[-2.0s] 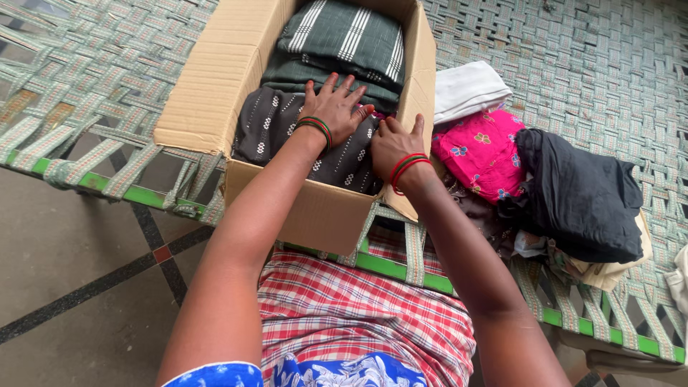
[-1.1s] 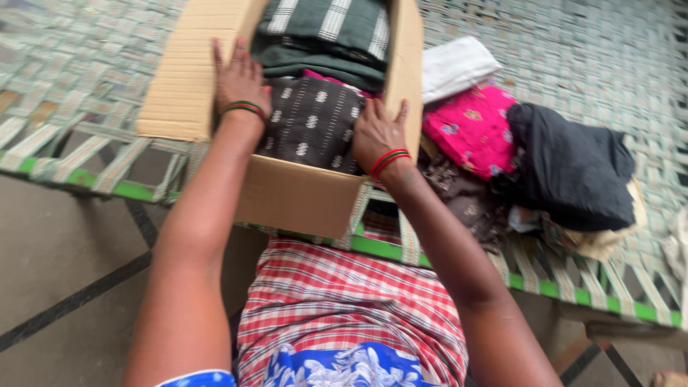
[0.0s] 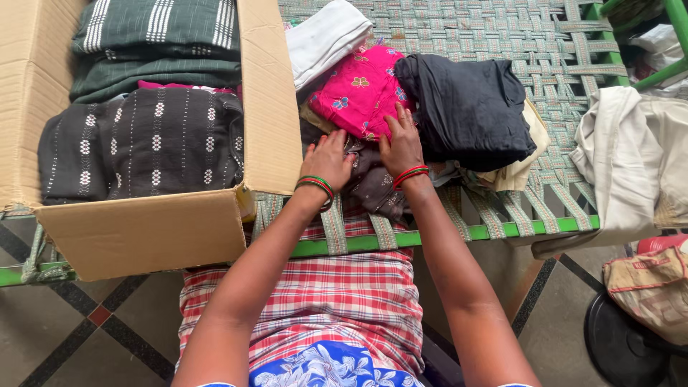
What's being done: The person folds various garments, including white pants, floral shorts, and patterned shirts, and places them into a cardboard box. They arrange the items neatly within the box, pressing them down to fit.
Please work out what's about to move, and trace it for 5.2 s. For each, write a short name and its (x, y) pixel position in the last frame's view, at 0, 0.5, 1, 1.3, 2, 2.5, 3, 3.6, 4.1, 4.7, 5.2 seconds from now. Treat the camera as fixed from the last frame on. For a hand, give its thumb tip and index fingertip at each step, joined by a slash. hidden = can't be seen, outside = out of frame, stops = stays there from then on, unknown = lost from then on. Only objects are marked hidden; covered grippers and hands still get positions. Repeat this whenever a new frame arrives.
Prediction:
white drawstring pants: (326, 41) (326, 41) (330, 45) (334, 39) (370, 69) (398, 62) (381, 59) (282, 70) (207, 73) (82, 52) (74, 32)
left hand: (352, 157)/(339, 130) (319, 94)/(313, 97) (305, 79)/(284, 77) (317, 64)/(303, 55) (395, 125)/(389, 100) (362, 143)/(366, 129) (311, 88)/(254, 18) (147, 46)/(218, 41) (43, 26)/(116, 6) outside outside/(19, 22)
right hand: (383, 136)/(387, 115) (375, 152)/(381, 118) (375, 154)/(381, 119) (376, 155)/(382, 119) (413, 95)/(396, 89) (415, 80)/(422, 39) (442, 58)/outside (335, 72)/(310, 3) (256, 62)/(202, 60) (155, 61)/(149, 77) (138, 32)/outside

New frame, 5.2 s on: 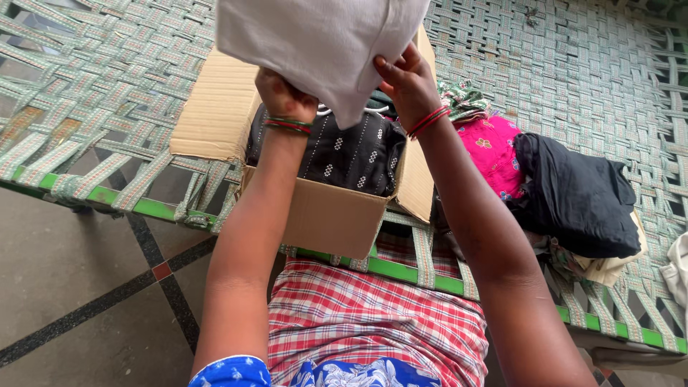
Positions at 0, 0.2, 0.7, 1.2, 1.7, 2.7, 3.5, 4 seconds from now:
white drawstring pants: (320, 45) (340, 49) (345, 78) (354, 80) (350, 83) (345, 76) stops
left hand: (270, 42)/(286, 29) (278, 51)/(294, 40) (300, 83)/(281, 79) (331, 62)/(332, 43) (348, 79)/(327, 51) (348, 81)/(324, 50) (346, 82)/(322, 52) (363, 93)/(346, 58)
right hand: (377, 60)/(380, 33) (387, 70)/(394, 43) (390, 88)/(395, 62) (387, 78)/(406, 40) (355, 97)/(382, 80) (346, 127)/(366, 86) (368, 149)/(379, 111) (385, 143)/(384, 117)

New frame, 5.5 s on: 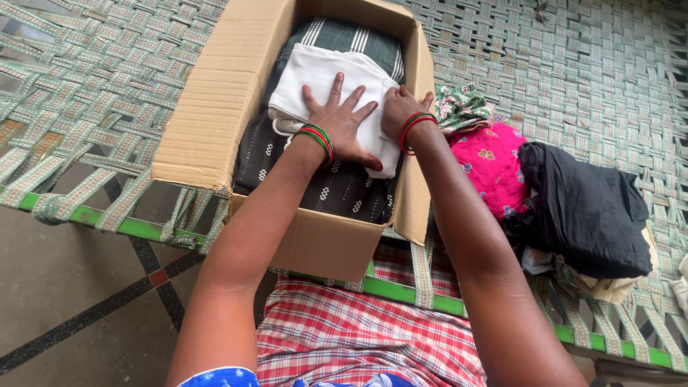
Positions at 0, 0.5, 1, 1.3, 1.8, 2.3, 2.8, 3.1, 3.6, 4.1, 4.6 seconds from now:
left hand: (376, 176)/(373, 104) (371, 173)/(370, 103) (371, 172)/(372, 103) (369, 175)/(372, 104) (369, 120)/(367, 82) (370, 95)/(355, 62) (354, 78)/(326, 47) (340, 86)/(308, 52) (309, 84)/(302, 58) (381, 124)/(371, 88) (373, 121)/(376, 93)
right hand: (394, 113)/(397, 91) (379, 163)/(385, 122) (382, 164)/(384, 119) (381, 178)/(385, 116) (381, 179)/(384, 117) (379, 176)/(385, 119) (378, 174)/(384, 119) (377, 175)/(385, 118) (378, 175)/(386, 119) (379, 173)/(389, 118) (380, 174)/(379, 125)

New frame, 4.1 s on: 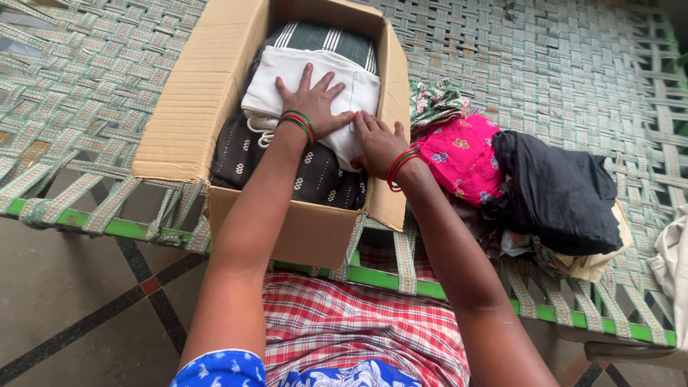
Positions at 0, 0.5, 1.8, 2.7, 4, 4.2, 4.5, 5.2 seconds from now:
left hand: (353, 118)/(342, 85) (345, 116)/(347, 90) (347, 108)/(352, 83) (343, 94)/(342, 73) (318, 82)/(296, 54) (324, 84)/(302, 54) (381, 118)/(361, 84) (399, 155)/(401, 136)
right hand: (354, 165)/(360, 113) (355, 166)/(351, 119) (355, 164)/(351, 118) (347, 109)/(354, 88) (342, 131)/(369, 108) (347, 149)/(365, 119) (356, 176)/(367, 139) (457, 158)/(457, 150)

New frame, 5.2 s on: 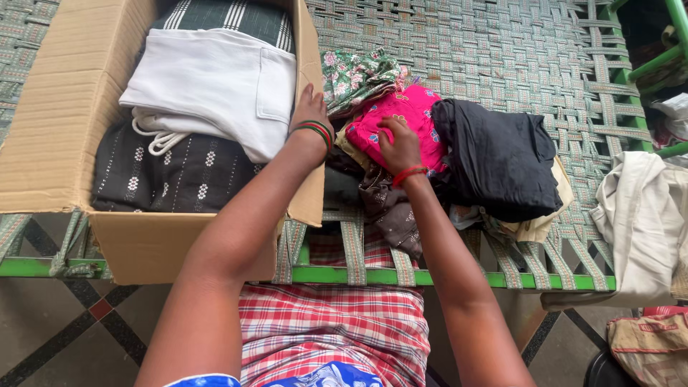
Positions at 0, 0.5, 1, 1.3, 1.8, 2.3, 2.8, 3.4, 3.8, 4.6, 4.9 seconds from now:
green floral shorts: (359, 80) (359, 80) (351, 62) (372, 50) (403, 131) (407, 131) (401, 132) (397, 135) (399, 135) (395, 135) (404, 134)
light pink floral garment: (401, 80) (401, 80) (386, 80) (364, 74) (406, 73) stops
left hand: (322, 135)/(323, 116) (326, 151)/(326, 132) (323, 157)/(325, 140) (327, 155)/(329, 144) (324, 150)/(331, 138) (368, 187)/(364, 169) (375, 183)/(391, 162) (371, 205)/(396, 168) (370, 203)/(398, 168) (371, 207)/(397, 172) (367, 202)/(394, 172)
right hand: (380, 132)/(380, 124) (321, 117)/(315, 96) (341, 84)/(340, 80) (390, 70)/(387, 51) (422, 186)/(424, 169) (410, 185)/(406, 171) (433, 145)/(433, 131) (459, 114)/(456, 109) (414, 133)/(403, 125) (439, 131)/(439, 114) (401, 170)/(398, 134)

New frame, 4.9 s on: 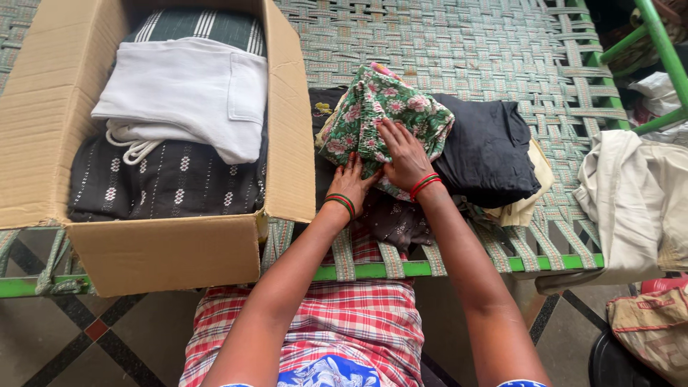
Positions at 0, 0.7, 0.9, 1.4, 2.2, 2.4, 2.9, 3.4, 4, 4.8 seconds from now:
green floral shorts: (387, 127) (392, 123) (389, 120) (386, 117) (377, 152) (374, 142) (277, 114) (155, 6) (150, 21) (145, 22)
left hand: (359, 200)/(383, 167) (356, 189)/(376, 165) (346, 170)/(352, 148) (334, 140)/(340, 140) (354, 139)/(369, 140) (353, 129)/(369, 128) (252, 98)/(274, 99) (106, 4)/outside (163, 59)/(149, 25) (178, 70)/(163, 33)
right hand: (388, 164)/(381, 127) (380, 164)/(381, 147) (372, 185)/(378, 143) (392, 158)/(387, 138) (436, 175)/(432, 160) (426, 176)/(394, 173) (340, 136)/(339, 105) (230, 23)/outside (208, 43)/(203, 13) (227, 43)/(235, 15)

